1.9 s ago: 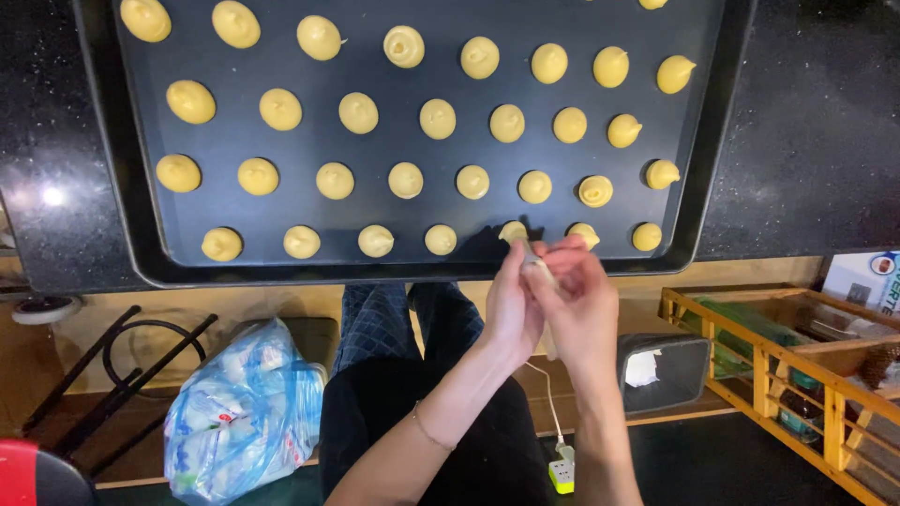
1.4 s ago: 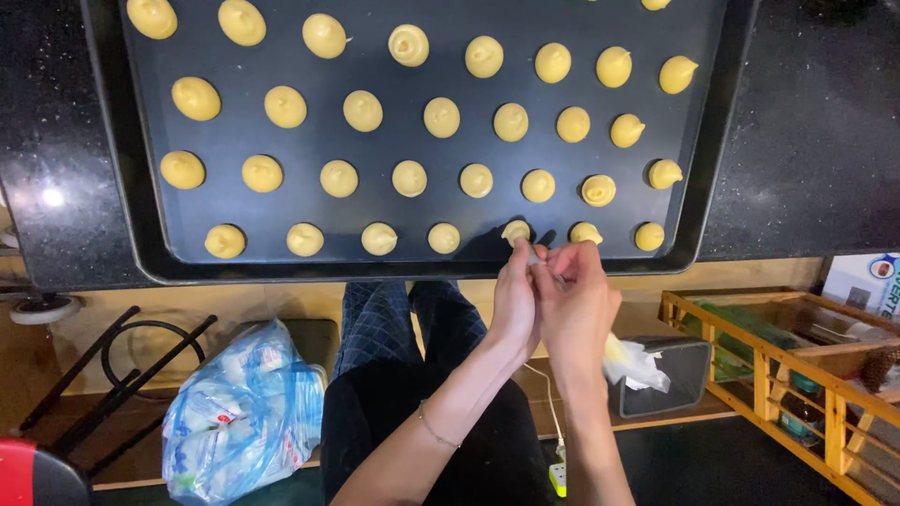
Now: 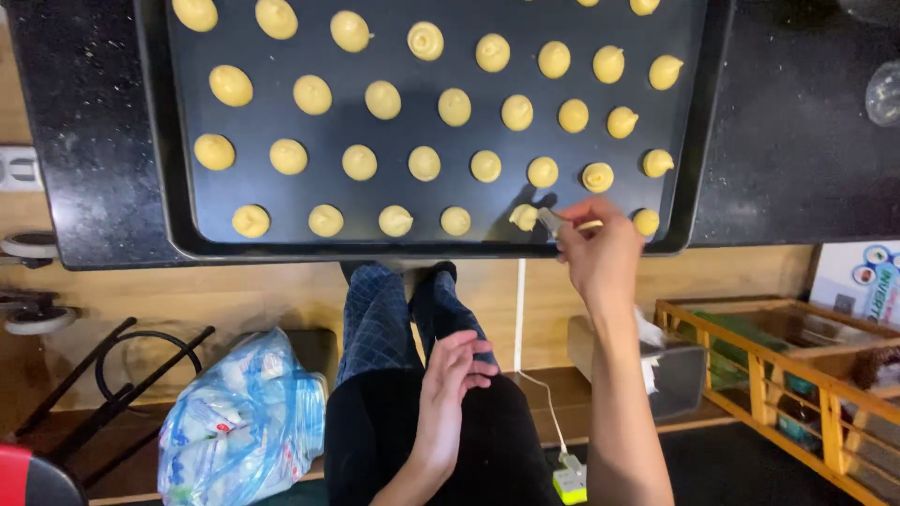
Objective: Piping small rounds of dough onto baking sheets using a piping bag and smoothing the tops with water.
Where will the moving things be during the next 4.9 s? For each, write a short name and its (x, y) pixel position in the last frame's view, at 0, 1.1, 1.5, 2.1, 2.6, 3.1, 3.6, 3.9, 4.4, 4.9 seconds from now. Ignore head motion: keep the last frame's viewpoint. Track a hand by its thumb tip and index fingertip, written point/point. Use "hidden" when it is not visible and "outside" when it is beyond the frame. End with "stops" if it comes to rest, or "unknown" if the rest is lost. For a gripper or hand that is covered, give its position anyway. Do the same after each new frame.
piping bag with metal nozzle: (598, 267) (635, 355) (636, 348) (527, 265) (365, 225) (413, 208) (608, 194) (724, 184) (776, 170) (774, 170)
left hand: (465, 354)/(478, 340) (626, 373)/(603, 323) (618, 329)/(641, 333) (457, 272)/(471, 256) (321, 181)/(374, 182) (370, 154)/(428, 157) (583, 141)/(622, 162) (709, 129)/(750, 126) (775, 114)/(803, 118) (783, 126)/(795, 124)
right hand: (569, 229)/(568, 221) (698, 286)/(692, 274) (683, 336)/(657, 312) (550, 208)/(524, 227) (347, 221)/(373, 216) (404, 203)/(420, 205) (603, 181)/(598, 184) (729, 177)/(719, 179) (781, 160)/(773, 162) (778, 154)/(775, 151)

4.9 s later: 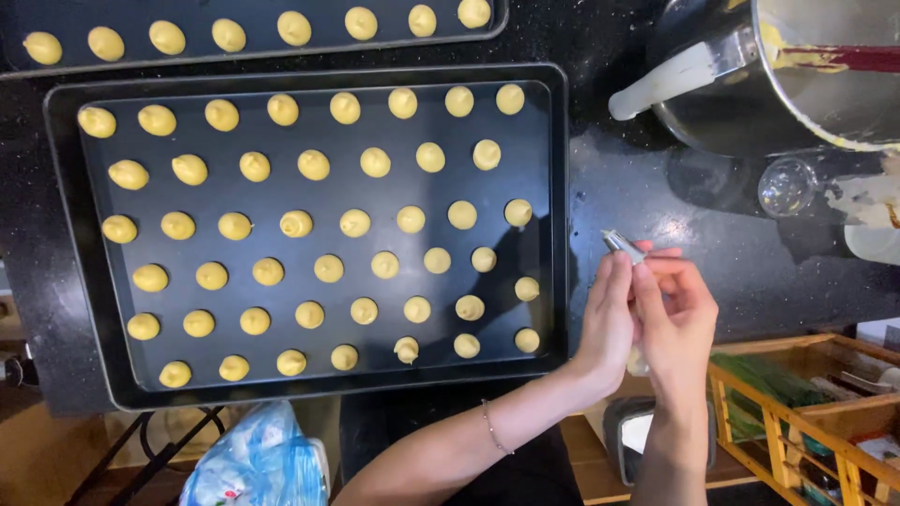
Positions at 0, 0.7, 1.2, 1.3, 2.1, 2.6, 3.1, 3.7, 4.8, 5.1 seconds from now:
piping bag with metal nozzle: (636, 288) (573, 346) (581, 333) (576, 328) (561, 310) (551, 310) (590, 297) (625, 343) (211, 298) (251, 317)
left hand: (626, 256)/(649, 246) (551, 312)/(580, 320) (547, 304)/(572, 314) (543, 301)/(569, 309) (537, 289)/(564, 300) (517, 322)/(548, 316) (505, 378)/(523, 376) (422, 386)/(442, 403) (171, 291)/(219, 265) (189, 280)/(236, 268)
right hand: (643, 270)/(642, 266) (570, 341)/(570, 335) (567, 324)/(589, 312) (560, 320)/(583, 306) (544, 296)/(568, 290) (536, 295)/(550, 285) (560, 288)/(575, 280) (608, 327)/(610, 317) (183, 289)/(207, 274) (265, 296)/(271, 296)

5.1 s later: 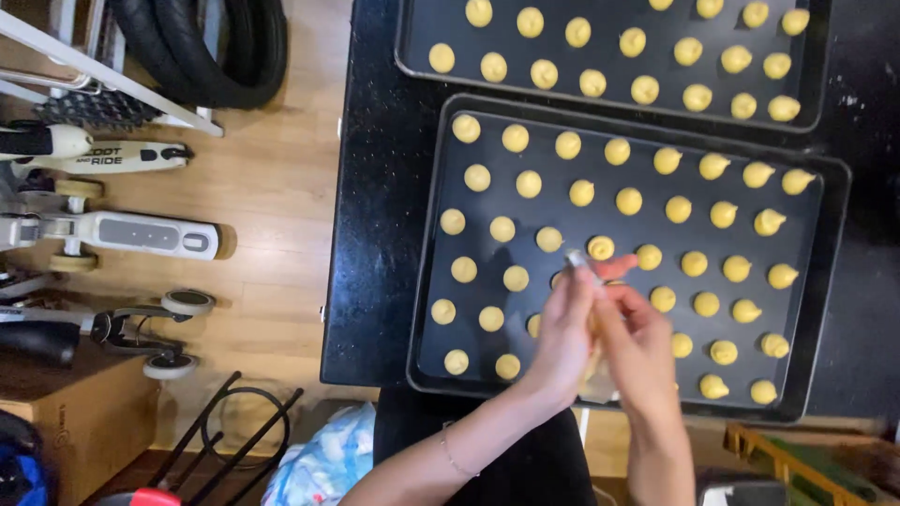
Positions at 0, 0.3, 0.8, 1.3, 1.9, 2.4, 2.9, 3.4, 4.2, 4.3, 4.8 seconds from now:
piping bag with metal nozzle: (596, 316) (652, 385) (667, 464) (637, 438) (653, 416) (772, 412) (844, 405) (812, 361) (801, 355) (799, 352) (812, 339)
left hand: (574, 271)/(611, 269) (641, 318)/(676, 333) (642, 408)/(683, 416) (609, 373)/(651, 387) (643, 355)/(672, 378) (771, 391)/(783, 394) (815, 353)/(847, 376) (757, 337)/(786, 350) (762, 337)/(809, 345) (761, 336)/(809, 344) (787, 333)/(814, 332)
right hand: (595, 299)/(588, 299) (671, 355)/(656, 346) (670, 433)/(658, 429) (630, 408)/(622, 406) (659, 392)/(651, 390) (790, 392)/(780, 392) (862, 391)/(850, 391) (818, 355)/(833, 356) (790, 343)/(813, 343) (786, 341)/(812, 342) (797, 328)/(814, 323)

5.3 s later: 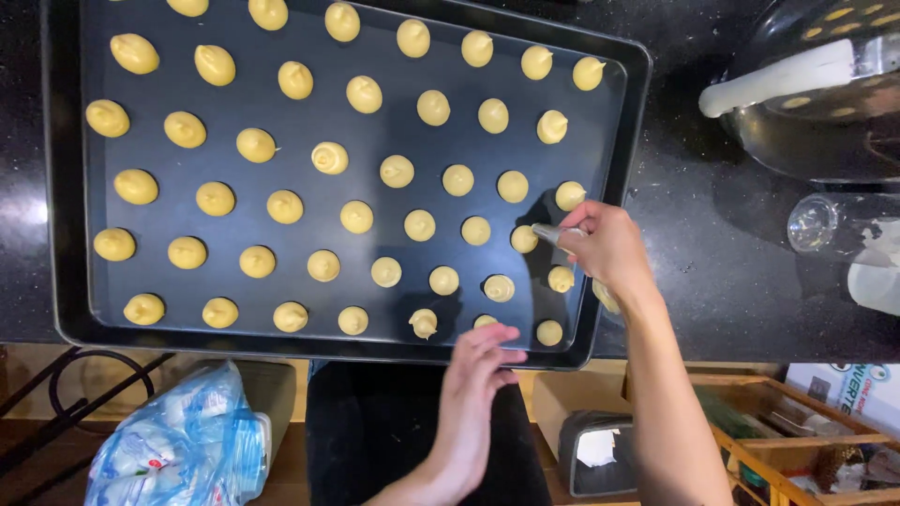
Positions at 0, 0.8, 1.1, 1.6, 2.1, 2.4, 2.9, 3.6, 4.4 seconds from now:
piping bag with metal nozzle: (588, 260) (662, 341) (703, 316) (630, 324) outside outside outside (570, 486) (442, 415)
left hand: (494, 348)/(504, 329) (437, 300)/(472, 308) (532, 263)/(567, 278) (567, 370)/(556, 372) outside outside outside outside (410, 375)/(446, 367)
right hand: (562, 235)/(566, 231) (677, 287)/(663, 273) (774, 294)/(748, 249) (763, 281)/(692, 253) outside outside outside (699, 406)/(709, 448) (452, 385)/(452, 376)

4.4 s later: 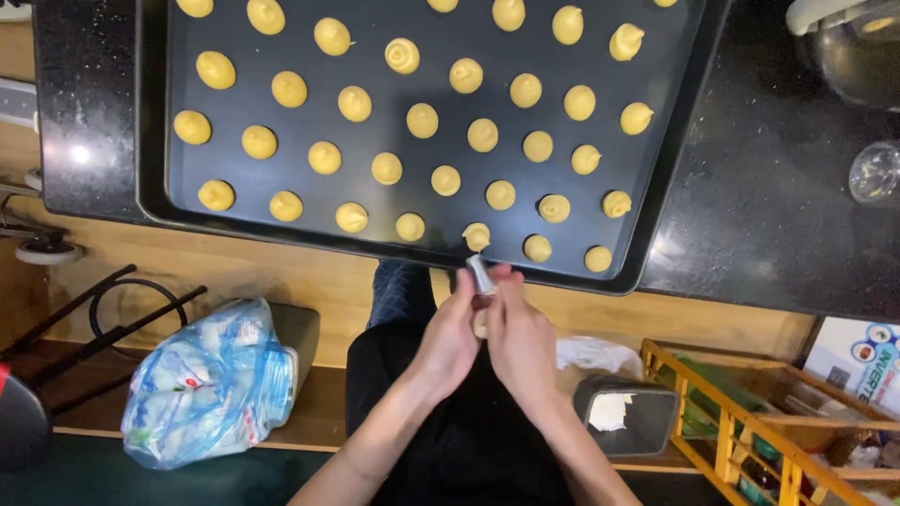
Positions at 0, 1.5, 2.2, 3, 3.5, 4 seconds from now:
piping bag with metal nozzle: (492, 323) (560, 321) (547, 316) (544, 302) (543, 302) (615, 255)
left hand: (465, 279)/(499, 278) (504, 275)/(529, 284) (489, 259)/(516, 274) (487, 250)/(520, 262) (488, 254)/(518, 257) (441, 302)/(455, 291)
right hand: (503, 297)/(503, 291) (524, 284)/(546, 273) (502, 266)/(528, 267) (497, 262)/(517, 250) (504, 259)/(514, 250) (518, 218)/(533, 211)

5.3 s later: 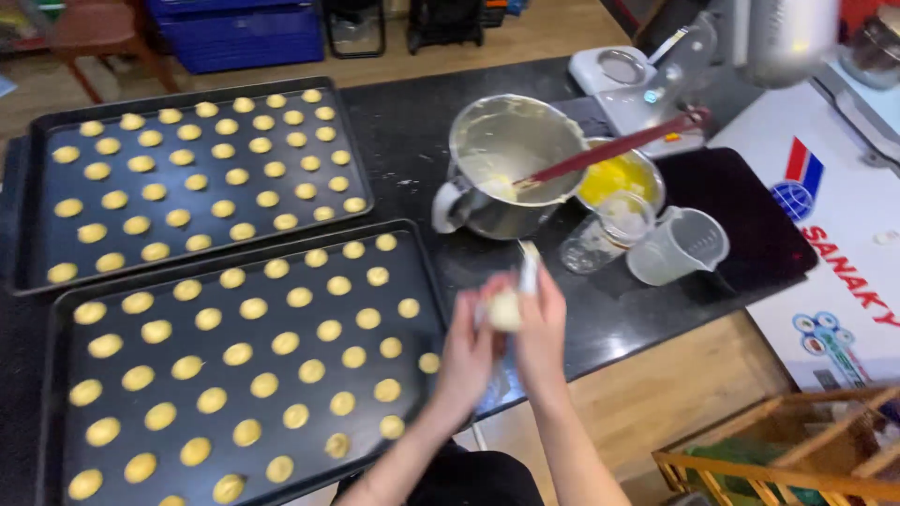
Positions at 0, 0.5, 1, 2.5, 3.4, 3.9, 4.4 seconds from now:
piping bag with metal nozzle: (506, 305) (469, 137) (509, 172) hidden hidden hidden hidden
clear plastic measuring jug: (678, 246) (678, 246) (637, 270) outside outside outside outside
left hand: (492, 315)/(491, 310) (470, 164)/(454, 154) (578, 278)/(579, 273) outside outside outside outside
right hand: (511, 274)/(512, 271) (505, 166)/(504, 149) (680, 273)/(689, 280) outside (84, 360)/(72, 322) (140, 338)/(133, 301) (194, 319)/(190, 283)

